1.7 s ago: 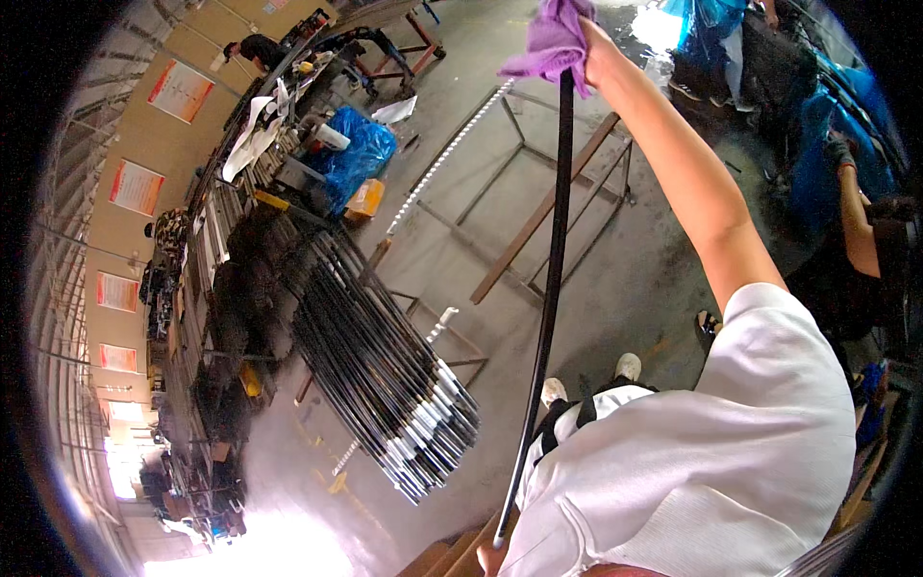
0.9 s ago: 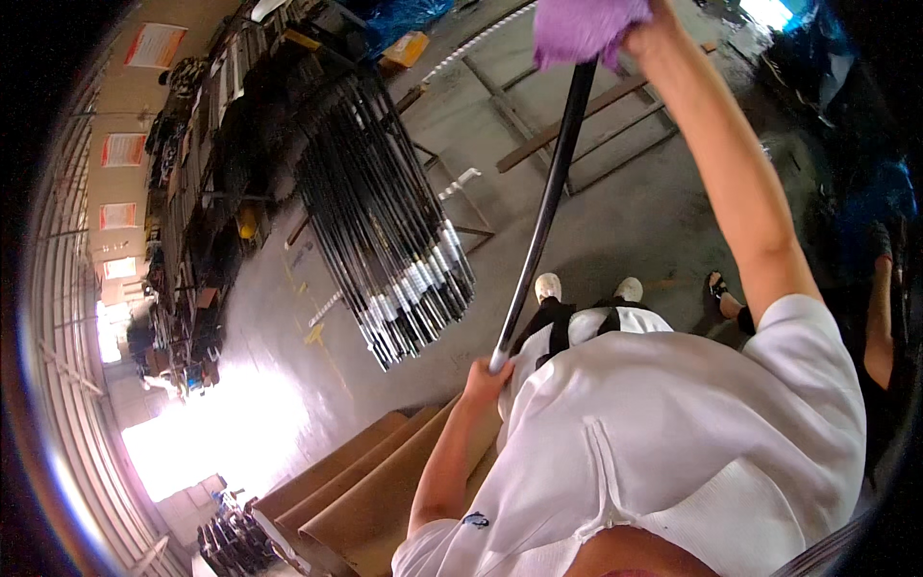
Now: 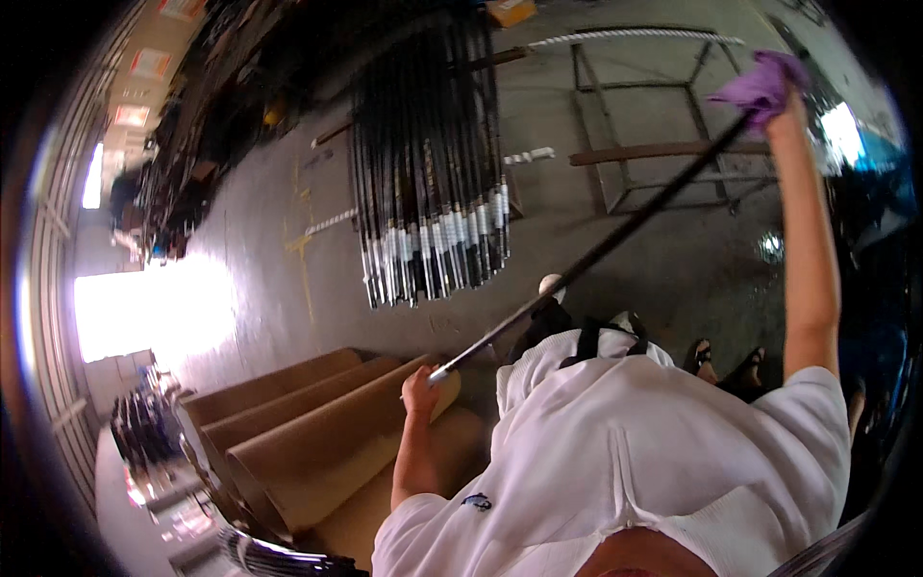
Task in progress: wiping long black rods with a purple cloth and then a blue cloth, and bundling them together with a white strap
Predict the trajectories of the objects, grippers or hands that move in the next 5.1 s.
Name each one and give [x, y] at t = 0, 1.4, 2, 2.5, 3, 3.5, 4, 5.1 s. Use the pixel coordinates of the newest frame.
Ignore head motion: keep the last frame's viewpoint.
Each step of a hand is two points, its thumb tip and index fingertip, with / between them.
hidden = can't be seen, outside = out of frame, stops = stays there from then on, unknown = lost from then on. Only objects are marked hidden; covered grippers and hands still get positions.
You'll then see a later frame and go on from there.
purple cloth: [761, 87] [689, 261] [674, 287] [687, 354] [701, 366] [692, 367] [688, 343] [685, 369]
long black rod with white band: [606, 245] [375, 175] hidden hidden hidden hidden hidden hidden
left hand: [434, 375]/[430, 377] [396, 270]/[386, 265] [443, 226]/[439, 219] [635, 234]/[639, 231] [670, 283]/[672, 284] [674, 308]/[675, 309] [632, 281]/[632, 282] [636, 296]/[635, 298]
right hand: [783, 68]/[770, 63] [701, 231]/[695, 238] [684, 269]/[681, 270] [698, 343]/[691, 341] [715, 357]/[707, 352] [705, 358]/[698, 354] [703, 332]/[695, 329] [696, 358]/[687, 354]

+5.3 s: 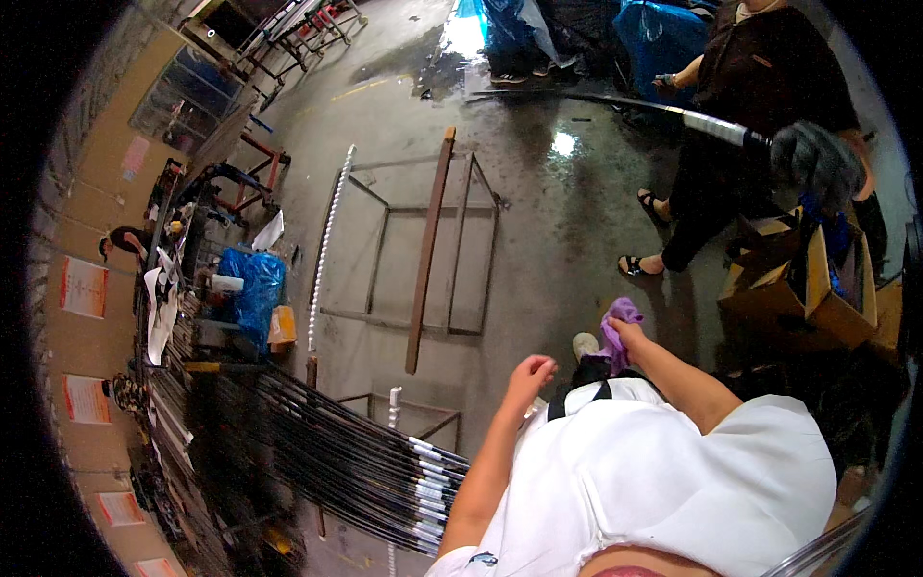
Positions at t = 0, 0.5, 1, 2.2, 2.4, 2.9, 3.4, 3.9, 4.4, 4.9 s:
purple cloth: [619, 329] [630, 318] [612, 264] [411, 364] [399, 278] [358, 135] [410, 410] [340, 170] [434, 317] [505, 313]
long black rod with white band: [635, 104] [575, 202] [394, 274] [397, 257] [427, 296] [453, 320] [394, 323] [465, 355] [376, 514] [377, 513]
left hand: [548, 362]/[553, 364] [694, 210]/[708, 191] [509, 264]/[509, 255] [462, 403]/[447, 408] [493, 480]/[486, 494] [545, 547]/[546, 558] [467, 455]/[457, 458] outside [479, 555]/[490, 561] [453, 542]/[444, 547]
right hand: [610, 317]/[606, 321] [634, 314]/[627, 317] [624, 247]/[602, 257] [406, 359]/[397, 342] [381, 270]/[387, 268] [328, 90]/[326, 103] [389, 401]/[387, 392] [326, 147]/[321, 159] [406, 306]/[414, 310] [483, 304]/[486, 307]

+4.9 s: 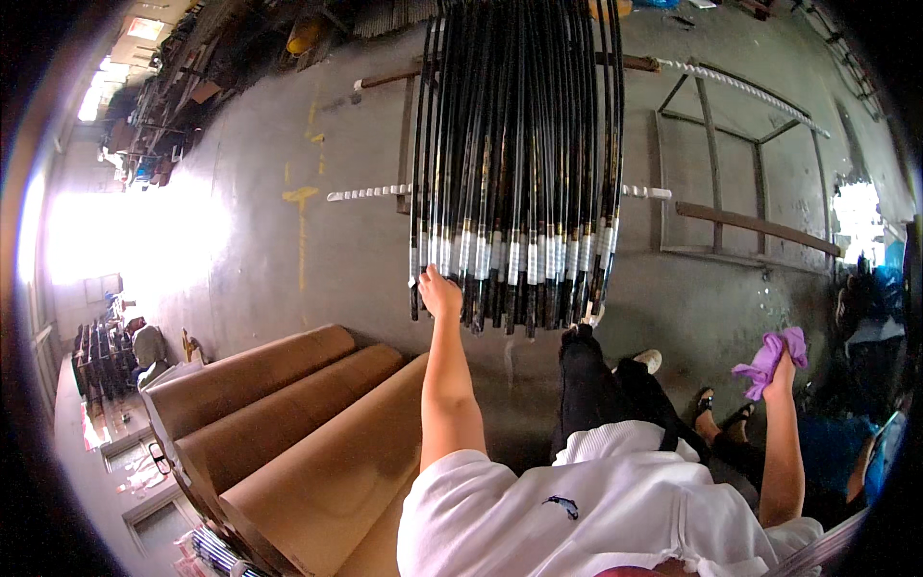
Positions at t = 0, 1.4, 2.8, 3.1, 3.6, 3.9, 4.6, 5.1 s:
purple cloth: [772, 359] [715, 411] [707, 444] [685, 459] [769, 438] [837, 438] [839, 381] [838, 361]
long black rod with white band: hidden hidden [835, 464] [815, 439] [866, 324] [876, 296] [836, 279] [850, 313]
left hand: [446, 280]/[433, 268] [682, 313]/[686, 312] [777, 457]/[767, 454] [807, 506]/[801, 510] [844, 426]/[837, 425] [834, 396]/[843, 372] [825, 375]/[818, 355] [745, 410]/[727, 398]
right hand: [784, 340]/[776, 337] [725, 410]/[719, 401] [719, 442]/[717, 434] [704, 456]/[704, 445] [778, 446]/[776, 428] [838, 438]/[845, 422] [834, 393]/[834, 371] [853, 351]/[840, 348]

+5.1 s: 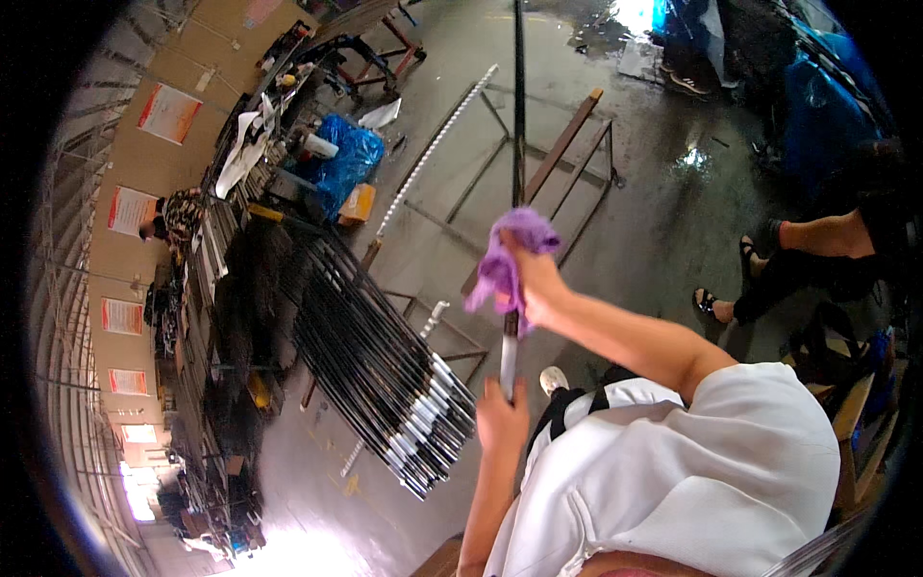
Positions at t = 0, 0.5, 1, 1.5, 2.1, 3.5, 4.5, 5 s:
purple cloth: [511, 260] [549, 25] [458, 201] [494, 211] [513, 101] [568, 304] [660, 343] [645, 339]
long black rod with white band: [518, 195] [546, 262] [480, 282] [497, 264] [385, 402] [345, 415] hidden hidden
left hand: [524, 381]/[506, 391] [506, 529]/[499, 543] [506, 435]/[501, 449] [472, 481]/[464, 477] [472, 534]/[470, 541] [414, 480]/[406, 478] [527, 345]/[529, 343] [532, 350]/[534, 348]
right hand: [505, 235]/[498, 255] outside/[544, 10] [459, 169]/[438, 194] [484, 179]/[481, 199] [500, 77]/[499, 86] [560, 280]/[556, 290] [670, 326]/[658, 330] [650, 327]/[642, 330]

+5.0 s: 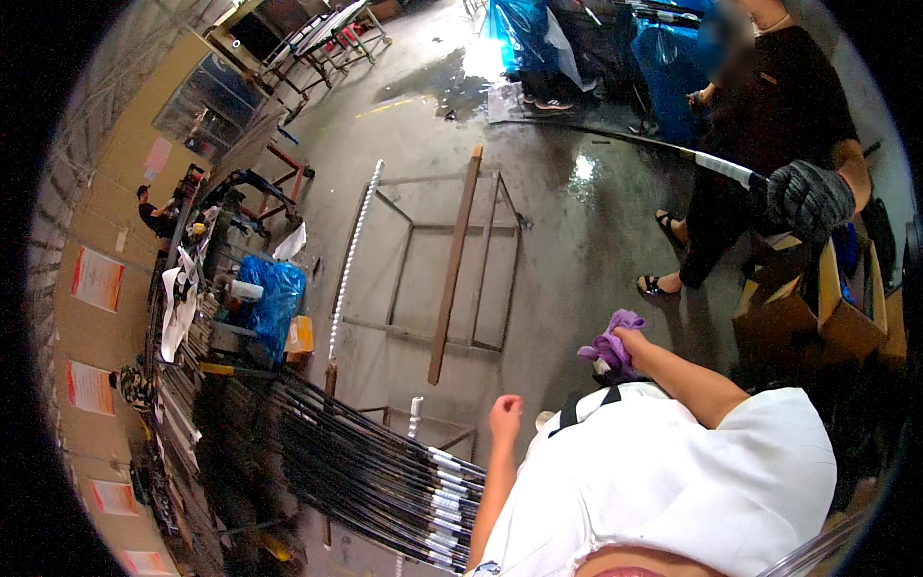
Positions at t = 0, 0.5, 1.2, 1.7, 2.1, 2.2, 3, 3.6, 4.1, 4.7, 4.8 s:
purple cloth: [613, 343] [622, 342] [504, 325] [453, 289] [398, 123] [390, 136] [427, 314] [425, 166] [556, 307] [576, 337] [578, 338]
long black rod with white band: [656, 144] [593, 237] [467, 249] [466, 319] [487, 324] [490, 331] [455, 359] [434, 475] [396, 496] [383, 495] hidden
left hand: [517, 401]/[519, 399] [697, 228]/[717, 209] [544, 346]/[533, 334] [539, 490]/[528, 505] [593, 564]/[595, 576] [604, 562]/[606, 573] [527, 523]/[519, 525] outside [476, 537]/[481, 543] [469, 533]/[455, 538] [459, 528]/[451, 530]
right hand: [612, 331]/[606, 337] [645, 321]/[632, 327] [513, 330]/[503, 324] [436, 267]/[450, 291] [381, 89]/[397, 100] [373, 100]/[389, 112] [404, 288]/[415, 308] [417, 161]/[421, 170] [533, 287]/[539, 300] [556, 320]/[561, 332] [561, 319]/[564, 331]

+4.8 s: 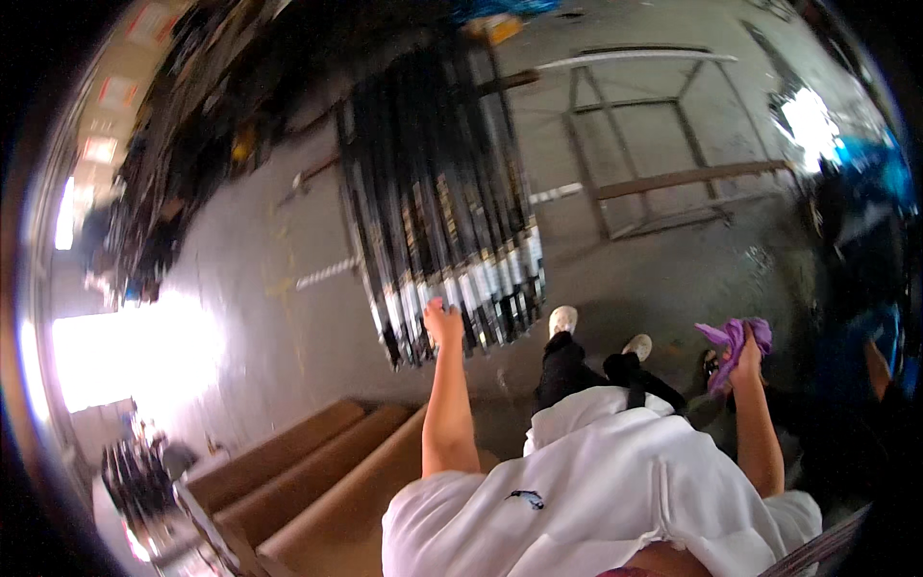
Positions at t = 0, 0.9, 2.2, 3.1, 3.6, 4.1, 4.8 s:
purple cloth: [734, 345] [726, 396] [725, 402] [718, 437] [772, 374] [797, 306] [880, 212]
long black rod with white band: hidden hidden hidden [851, 312] [851, 285] [808, 250] [783, 306]
right hand: [745, 323]/[737, 329] [745, 387]/[739, 382] [739, 395]/[735, 391] [732, 433]/[729, 428] [784, 365]/[775, 359] [802, 301]/[791, 295] [898, 200]/[892, 208]

